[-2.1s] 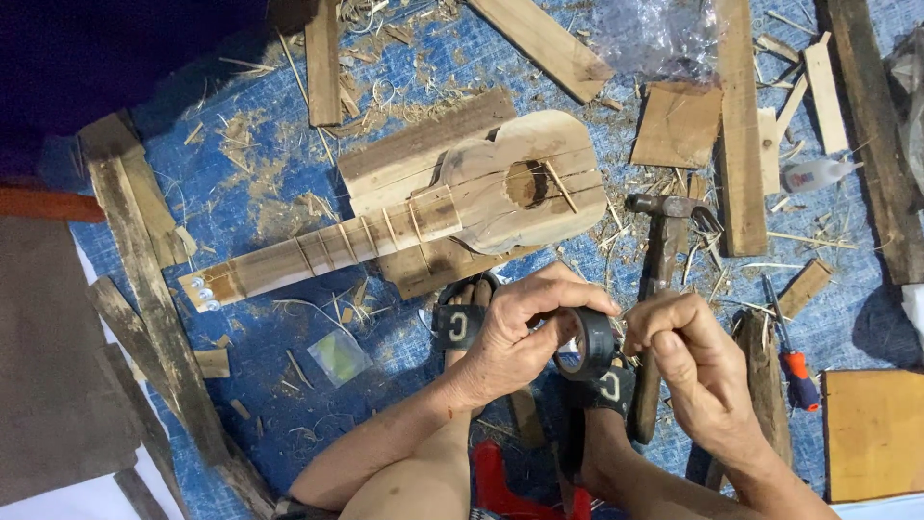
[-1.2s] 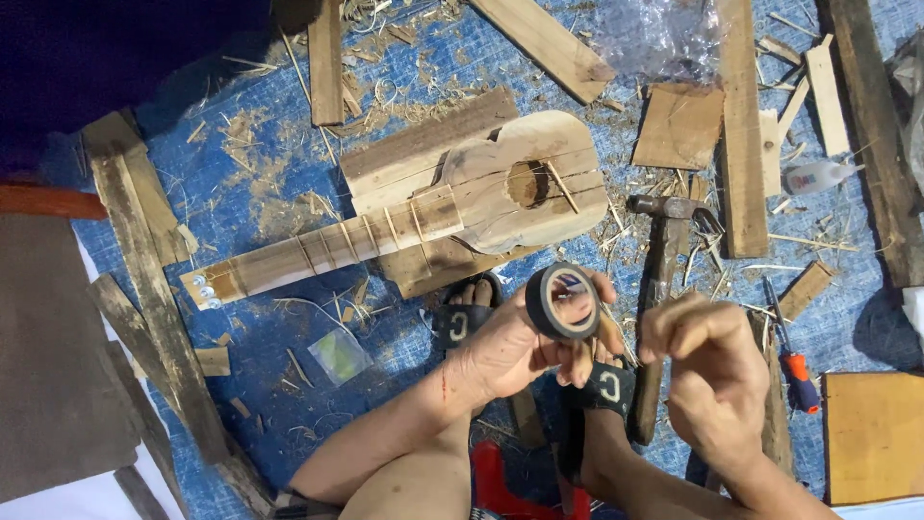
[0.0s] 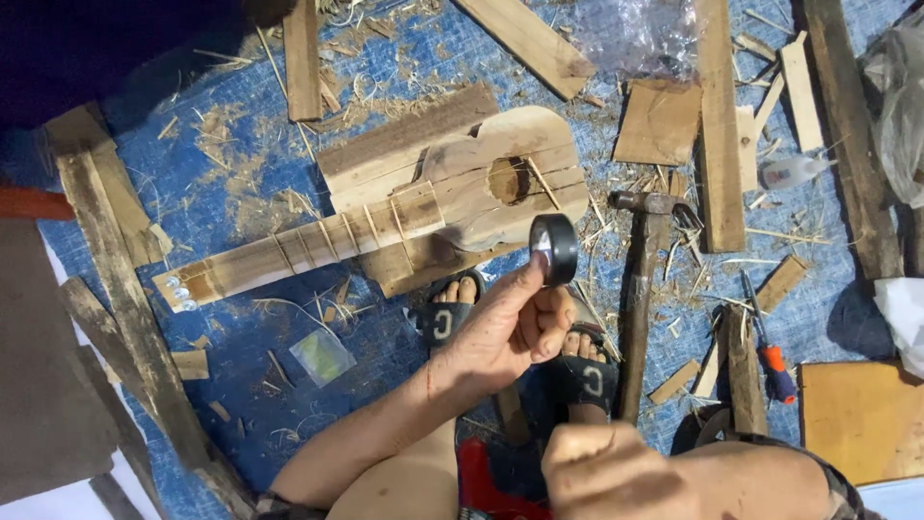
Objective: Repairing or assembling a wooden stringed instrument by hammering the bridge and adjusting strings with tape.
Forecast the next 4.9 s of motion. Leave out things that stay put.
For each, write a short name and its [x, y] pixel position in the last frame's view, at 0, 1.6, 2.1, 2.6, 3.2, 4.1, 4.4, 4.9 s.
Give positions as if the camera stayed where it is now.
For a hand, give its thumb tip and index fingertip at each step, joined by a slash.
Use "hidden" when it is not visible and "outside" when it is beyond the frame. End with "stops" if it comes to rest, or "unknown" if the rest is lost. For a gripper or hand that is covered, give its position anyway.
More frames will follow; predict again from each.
black electrical tape roll: [553, 250] [534, 250] [553, 292] [571, 303] [587, 268] [577, 283] [574, 289] [587, 280]
left hand: [534, 259]/[557, 308] [538, 269]/[557, 283] [542, 269]/[542, 256] [560, 288]/[554, 261] [600, 313]/[578, 274] [580, 309]/[579, 300] [579, 302]/[574, 306] [583, 299]/[586, 294]

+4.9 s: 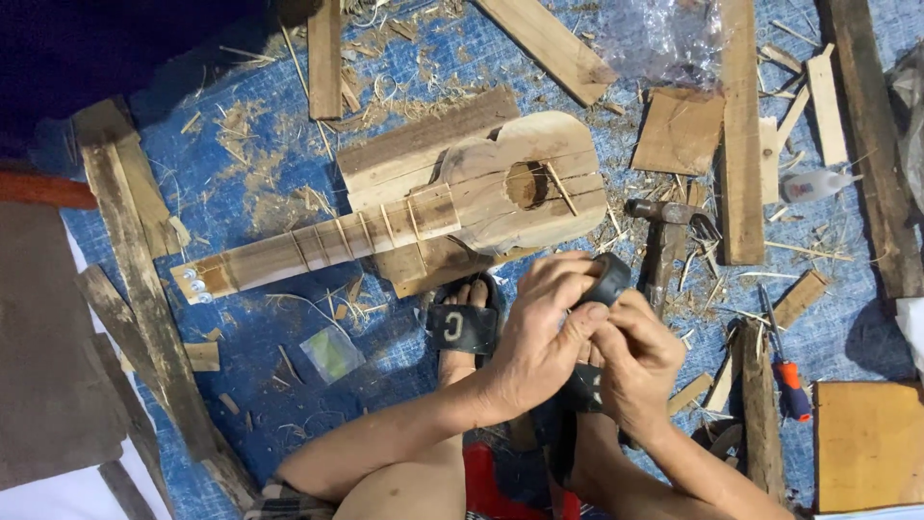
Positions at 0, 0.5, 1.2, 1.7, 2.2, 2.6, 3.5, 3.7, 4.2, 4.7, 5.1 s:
black electrical tape roll: [603, 282] [591, 296] [594, 313] [602, 333] [594, 326] [589, 330] [606, 333] [596, 327] [583, 339] [598, 370] [590, 352]
left hand: [600, 301]/[602, 295] [612, 331]/[584, 316] [609, 332]/[574, 338] [595, 339]/[576, 372] [603, 346]/[579, 347] [603, 348]/[562, 351] [606, 347]/[607, 358] [606, 348]/[598, 346] [609, 368]/[585, 354] [616, 396]/[613, 373] [611, 378]/[603, 367]
right hand: [599, 314]/[597, 313] [622, 310]/[630, 288] [638, 303]/[628, 305] [673, 323]/[663, 301] [635, 340]/[628, 328] [618, 336]/[627, 326] [642, 350]/[644, 336] [631, 341]/[631, 331] [622, 335]/[622, 337] [708, 284]/[684, 290] [655, 358]/[644, 346]

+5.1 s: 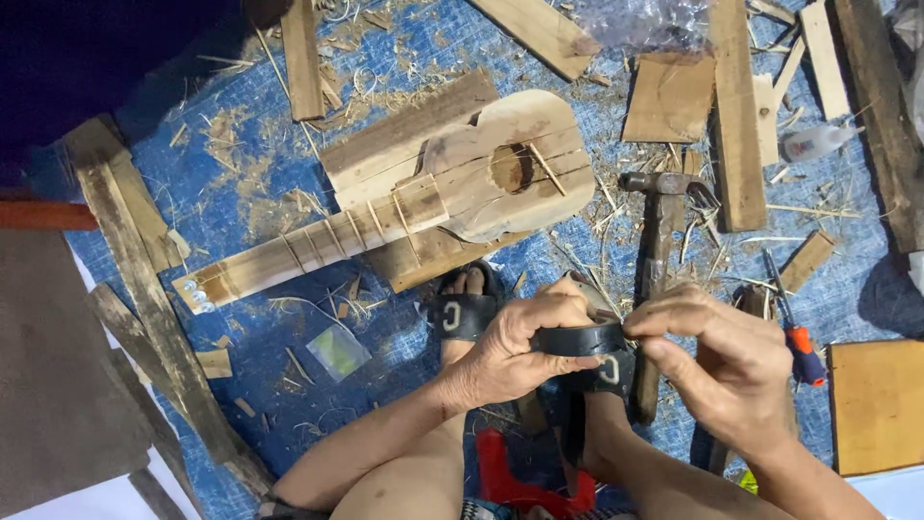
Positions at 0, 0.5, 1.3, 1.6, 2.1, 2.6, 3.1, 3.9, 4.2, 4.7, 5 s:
black electrical tape roll: [577, 338] [576, 326] [600, 373] [557, 324] [547, 308] [555, 300] [549, 307] [549, 308] [551, 309] [545, 307] [531, 296]
screwdriver with orange and blue handle: [794, 326] [794, 326] [794, 326] [794, 326] [794, 326] [800, 322] [735, 349] [685, 355] [686, 354] [652, 348] [697, 324]
left hand: [599, 363]/[592, 352] [585, 339]/[590, 333] [604, 373]/[607, 380] [581, 350]/[567, 340] [566, 316]/[557, 326] [567, 323]/[568, 318] [580, 325]/[564, 310] [581, 325]/[566, 309] [583, 324]/[567, 309] [577, 318]/[561, 306] [568, 311]/[548, 299]
right hand: [643, 340]/[633, 327] [637, 334]/[619, 321] [648, 298]/[646, 308] [584, 342]/[585, 334] [665, 323]/[663, 324] [798, 315]/[797, 313] [731, 346]/[721, 351] [685, 358]/[685, 353] [681, 358]/[686, 351] [643, 342]/[641, 349] [684, 312]/[681, 317]

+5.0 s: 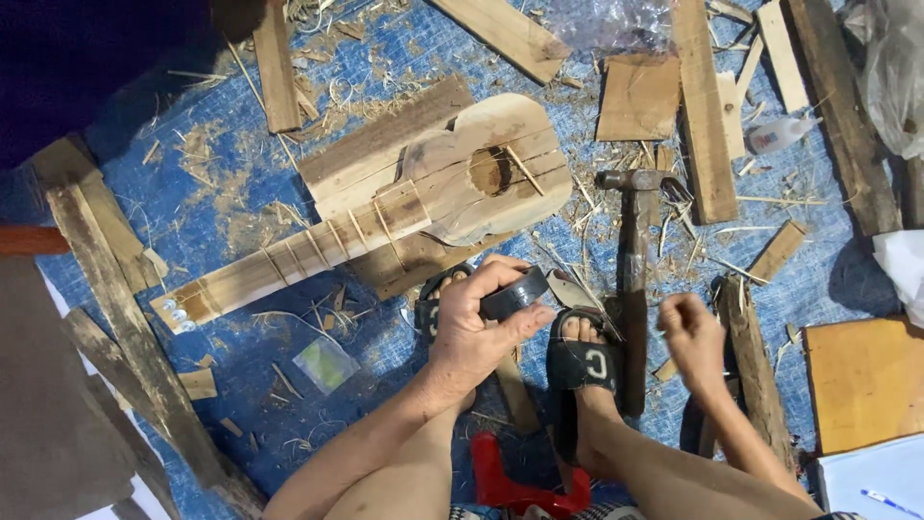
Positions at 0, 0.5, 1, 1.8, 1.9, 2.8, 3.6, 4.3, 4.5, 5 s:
black electrical tape roll: [514, 295] [528, 300] [531, 297] [543, 303] [541, 304] [531, 294] [519, 293] [539, 300] [538, 300] [557, 315]
screwdriver with orange and blue handle: [676, 315] [701, 300] [634, 340] [657, 305] [672, 307] [638, 306] stops
left hand: [550, 307]/[531, 297] [562, 314]/[546, 303] [561, 304]/[544, 307] [579, 315]/[560, 315] [573, 311]/[551, 311] [565, 300]/[543, 295] [554, 301]/[536, 294] [562, 303]/[552, 301] [550, 296]/[548, 297] [568, 322]/[555, 328]
right hand: [664, 305]/[662, 311] [698, 297]/[691, 313] [648, 347]/[629, 324] [656, 317]/[645, 311] [663, 315]/[656, 312] [590, 263]/[584, 261] [608, 282]/[613, 310] [570, 307]/[574, 295] [571, 304]/[574, 298] [596, 290]/[599, 287]

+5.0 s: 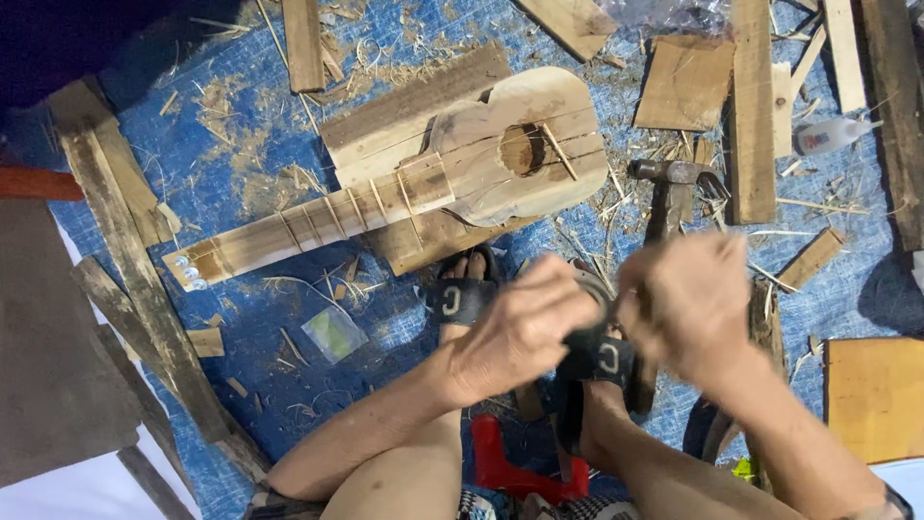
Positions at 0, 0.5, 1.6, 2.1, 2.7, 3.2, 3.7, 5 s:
black electrical tape roll: [586, 308] [576, 322] [578, 350] [574, 343] [571, 349] [573, 355] [564, 322] [566, 327]
left hand: [597, 315]/[584, 321] [611, 353]/[600, 331] [605, 370]/[588, 357] [607, 383]/[566, 362] [604, 385]/[560, 361] [594, 385]/[586, 368] [603, 355]/[586, 341] [601, 366]/[574, 352]
right hand: [632, 284]/[633, 281] [637, 332]/[631, 279] [610, 364]/[598, 339] [614, 366]/[597, 342] [618, 362]/[595, 343] [604, 362]/[600, 360] [623, 330]/[616, 312] [648, 292]/[644, 303]

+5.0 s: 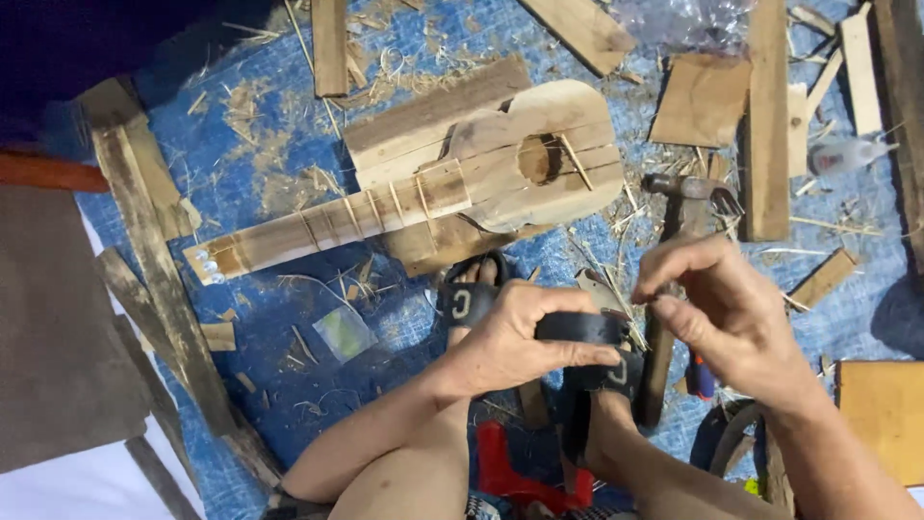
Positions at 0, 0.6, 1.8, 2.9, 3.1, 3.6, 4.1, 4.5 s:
black electrical tape roll: [579, 328] [575, 327] [603, 360] [597, 331] [596, 368] [594, 323] [588, 267] [583, 272]
left hand: [614, 366]/[587, 352] [591, 341]/[567, 328] [625, 372]/[630, 367] [584, 361]/[600, 362] [622, 381]/[609, 377] [615, 372]/[618, 346] [604, 307]/[597, 270] [604, 302]/[592, 288]
right hand: [661, 296]/[656, 307] [611, 323]/[611, 315] [660, 367]/[657, 336] [653, 300]/[662, 294] [721, 193]/[708, 194] [652, 329]/[653, 303] [632, 300]/[629, 286] [614, 296]/[620, 260]

